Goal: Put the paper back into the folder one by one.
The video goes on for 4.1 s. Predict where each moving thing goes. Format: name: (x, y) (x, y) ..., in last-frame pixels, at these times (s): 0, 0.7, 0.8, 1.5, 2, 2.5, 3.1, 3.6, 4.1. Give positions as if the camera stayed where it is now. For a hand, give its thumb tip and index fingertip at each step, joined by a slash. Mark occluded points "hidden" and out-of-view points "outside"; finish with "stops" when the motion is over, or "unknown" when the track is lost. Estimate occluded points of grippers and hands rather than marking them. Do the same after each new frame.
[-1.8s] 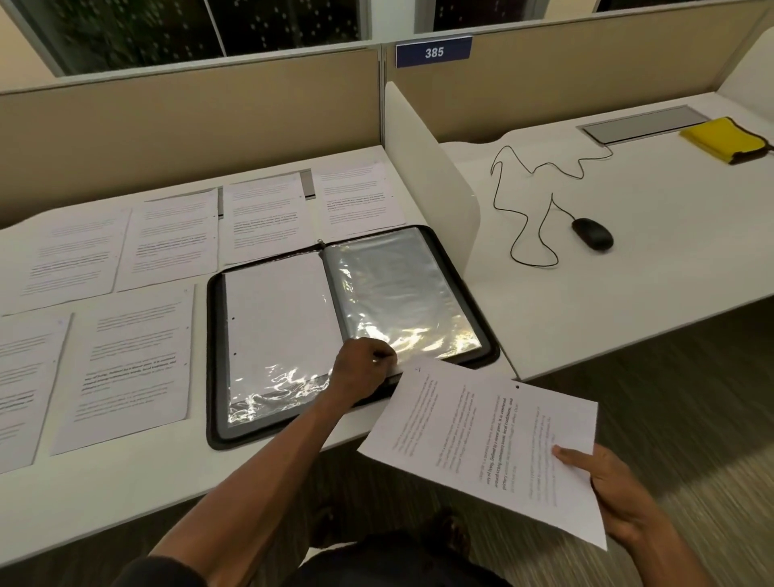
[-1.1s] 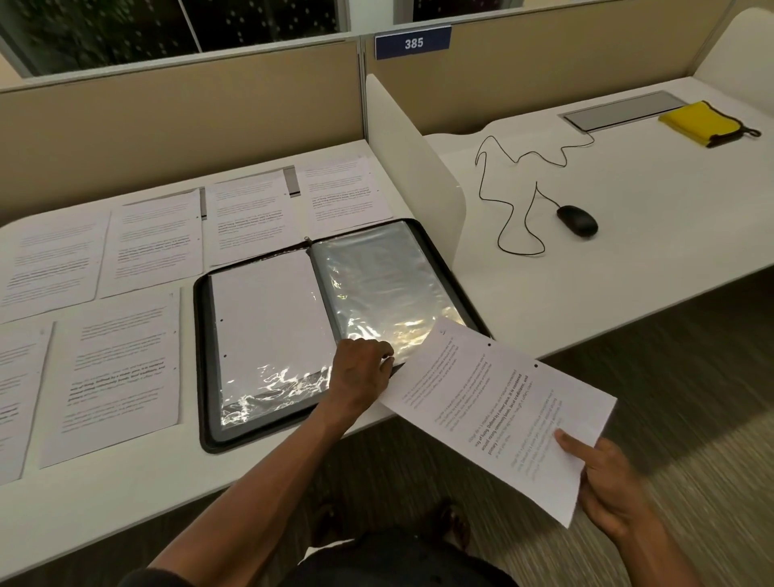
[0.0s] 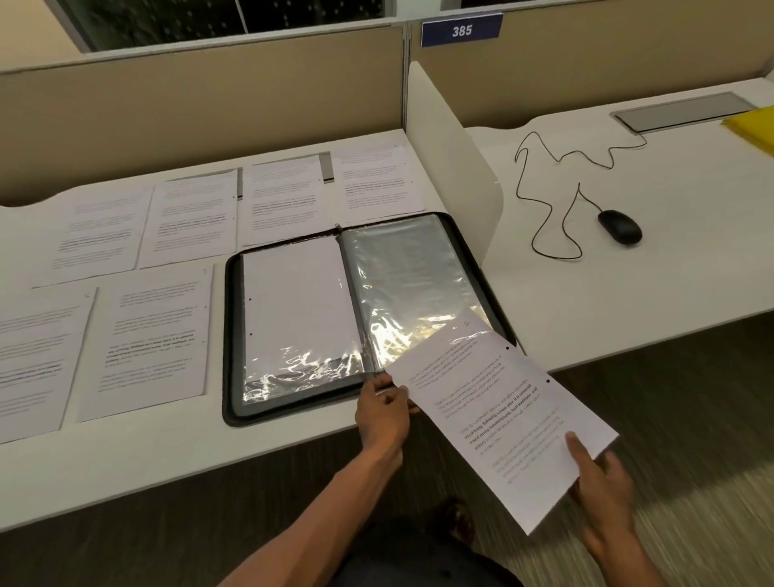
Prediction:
printed white paper sheet: (498, 409) (491, 413) (491, 413) (466, 406) (447, 394) (451, 375) (445, 355) (438, 343) (428, 318)
left hand: (401, 389)/(391, 380) (397, 385)/(386, 375) (398, 384)/(386, 373) (392, 369)/(382, 359) (404, 373)/(396, 358) (431, 404)/(417, 374) (410, 359)/(406, 331) (415, 362)/(407, 346) (418, 361)/(408, 341)
right hand: (567, 440)/(578, 436) (433, 382)/(426, 363) (432, 382)/(426, 355) (414, 372)/(408, 336) (423, 359)/(435, 328) (435, 369)/(443, 344) (439, 387)/(438, 347) (447, 386)/(443, 351) (437, 371)/(435, 342)

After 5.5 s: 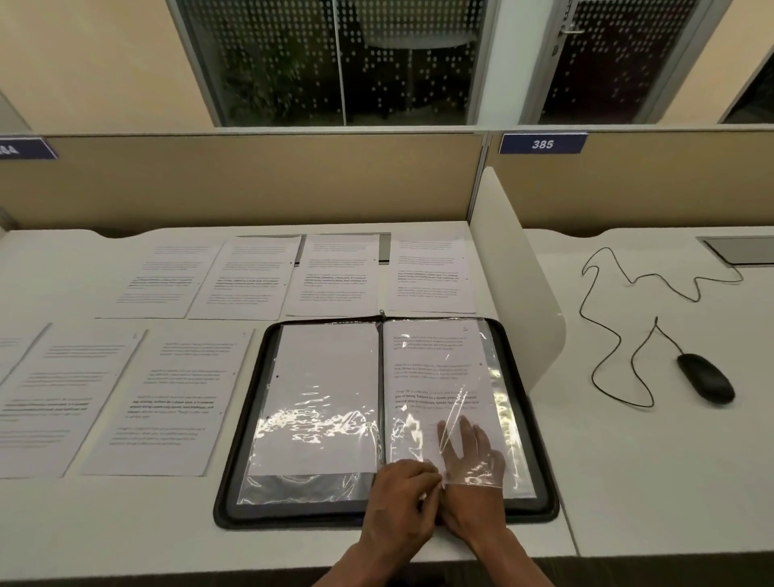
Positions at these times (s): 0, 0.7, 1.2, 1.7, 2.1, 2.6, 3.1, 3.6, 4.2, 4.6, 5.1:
printed white paper sheet: (438, 387) (439, 389) (352, 356) (324, 393) (325, 393) (322, 372) stops
printed white paper sheet: (163, 278) (163, 278) (163, 278) (163, 278) (163, 278) (163, 278) (163, 278) (159, 274) (145, 289) (194, 357) (328, 435)
black folder with clear sleeves: (382, 411) (384, 411) (391, 416) (387, 407) (393, 402) (394, 390) stops
left hand: (438, 488)/(443, 479) (428, 480)/(433, 469) (304, 400)/(313, 389) (260, 432)/(263, 414) (244, 419)/(243, 403) (164, 363)/(157, 351) (119, 300)/(104, 292) (113, 285)/(99, 281) (74, 282)/(72, 268) (130, 390)/(136, 355) (273, 462)/(279, 426)
right hand: (436, 479)/(446, 439) (487, 439)/(505, 423) (323, 437)/(323, 411) (274, 430)/(289, 409) (283, 430)/(316, 415) (192, 354)/(223, 324) (145, 319)/(161, 298) (120, 307)/(162, 301) (163, 283)/(175, 288) (235, 370)/(235, 348) (353, 445)/(361, 436)

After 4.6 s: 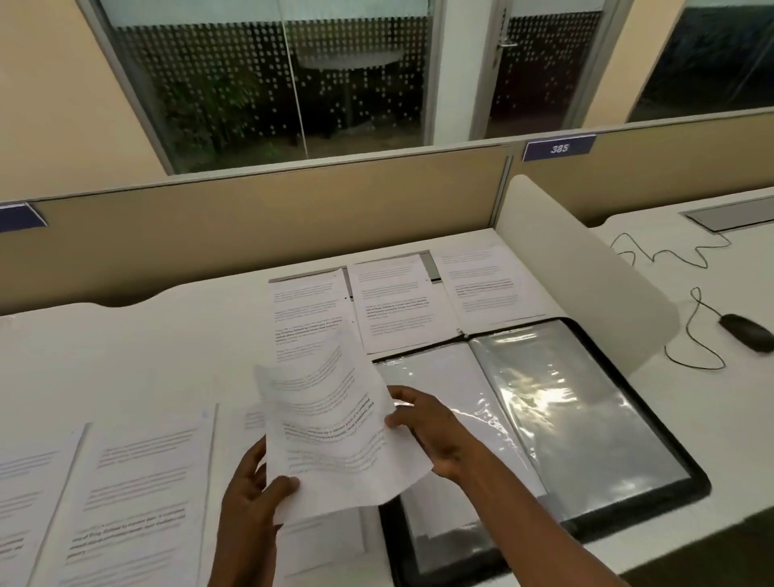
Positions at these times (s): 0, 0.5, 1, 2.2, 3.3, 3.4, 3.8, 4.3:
printed white paper sheet: (333, 424) (487, 471) (538, 491) outside (717, 578) (721, 580) (712, 576) (714, 581)
black folder with clear sleeves: (514, 430) (514, 430) (514, 430) (521, 440) (545, 446) (548, 448) (567, 457) (585, 462)
left hand: (304, 481)/(294, 438) (469, 517)/(456, 476) (497, 533)/(482, 482) (623, 512)/(613, 511) (618, 494)/(616, 482) (621, 495)/(619, 485) (639, 503)/(635, 488) (661, 585)/(630, 561)
right hand: (397, 427)/(383, 403) (543, 475)/(537, 464) (628, 530)/(608, 521) outside outside outside outside outside

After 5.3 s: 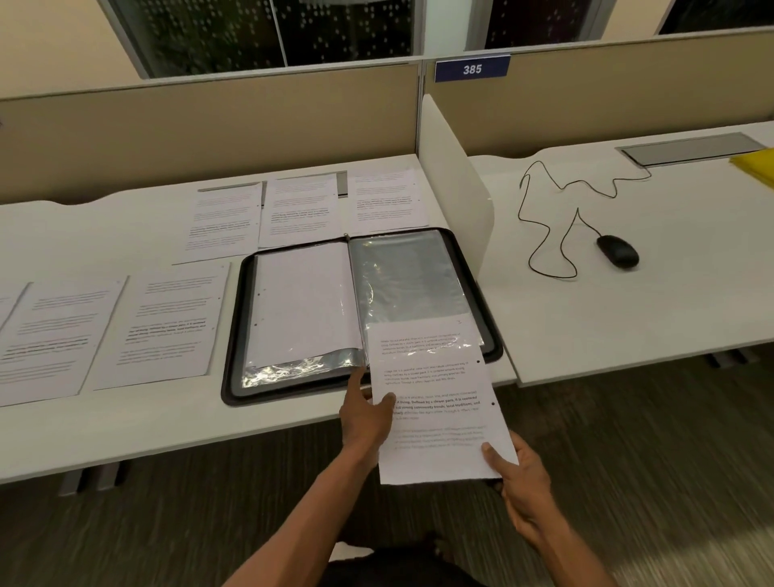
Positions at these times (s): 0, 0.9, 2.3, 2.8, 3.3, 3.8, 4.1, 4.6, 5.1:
printed white paper sheet: (435, 393) (416, 334) (404, 284) (397, 277) (379, 266) (294, 276) (300, 295) stops
black folder with clear sleeves: (359, 307) (359, 307) (352, 304) (354, 308) (352, 301) (353, 302) (367, 309) (376, 310) (376, 310)
left hand: (390, 394)/(361, 367) (394, 387)/(376, 365) (394, 335)/(396, 336) (384, 328)/(385, 331) (335, 285)/(342, 296) (259, 275)/(252, 278) (247, 327)/(244, 308) (204, 272)/(199, 268) (195, 236)/(168, 235)
right hand: (483, 449)/(485, 432) (466, 385)/(468, 377) (400, 340)/(404, 355) (446, 298)/(460, 314) (383, 270)/(389, 257) (245, 312)/(242, 303) (295, 307)/(302, 289) (260, 280)/(273, 266) (215, 253)/(229, 239)

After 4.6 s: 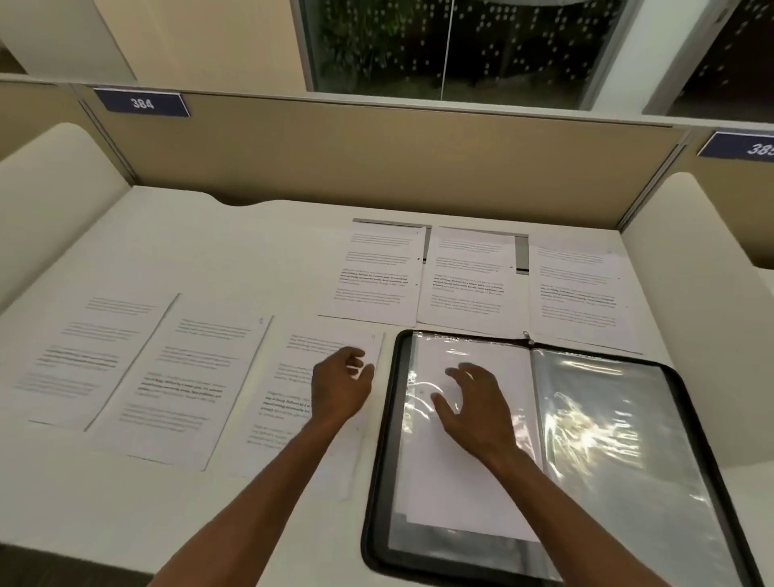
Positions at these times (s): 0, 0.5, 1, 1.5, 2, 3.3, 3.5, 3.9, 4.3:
printed white paper sheet: (379, 271) (379, 271) (368, 262) (384, 305) (477, 446) outside outside outside outside
left hand: (371, 367)/(364, 357) (353, 292)/(324, 279) (333, 262)/(332, 260) (356, 288)/(356, 275) (421, 488)/(420, 423) outside outside (654, 585)/(642, 582) outside/(653, 582)
right hand: (434, 397)/(448, 373) (374, 324)/(388, 303) (367, 302)/(387, 291) (443, 329)/(435, 334) (525, 510)/(522, 476) outside outside outside outside

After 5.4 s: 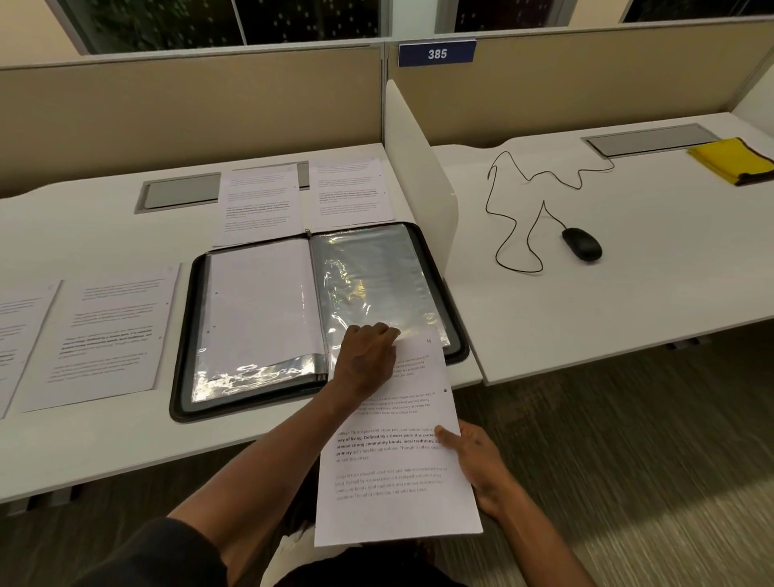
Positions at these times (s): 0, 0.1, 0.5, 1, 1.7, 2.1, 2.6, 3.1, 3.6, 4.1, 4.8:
printed white paper sheet: (394, 433) (393, 433) (393, 434) (403, 428) (392, 391) (394, 366) (390, 361) (382, 352) (375, 324) (370, 293) (356, 278)
black folder with clear sleeves: (319, 311) (320, 311) (320, 313) (321, 311) (320, 308) (320, 308) (319, 309) (315, 309) (308, 304) (298, 300) (284, 293)
left hand: (390, 345)/(390, 338) (401, 342)/(401, 337) (431, 330)/(426, 335) (436, 335)/(435, 335) (335, 408)/(321, 387) (353, 398)/(343, 375) (374, 362)/(375, 348) (372, 348)/(369, 351) (367, 344)/(368, 350) (364, 336)/(368, 341) (352, 335)/(358, 333)
right hand: (436, 431)/(428, 429) (438, 427)/(429, 429) (435, 420)/(422, 429) (446, 401)/(434, 410) (436, 395)/(430, 392) (441, 385)/(449, 363) (424, 397)/(434, 372) (382, 394)/(391, 358) (368, 362)/(378, 341) (365, 359)/(374, 328) (365, 343)/(366, 333)

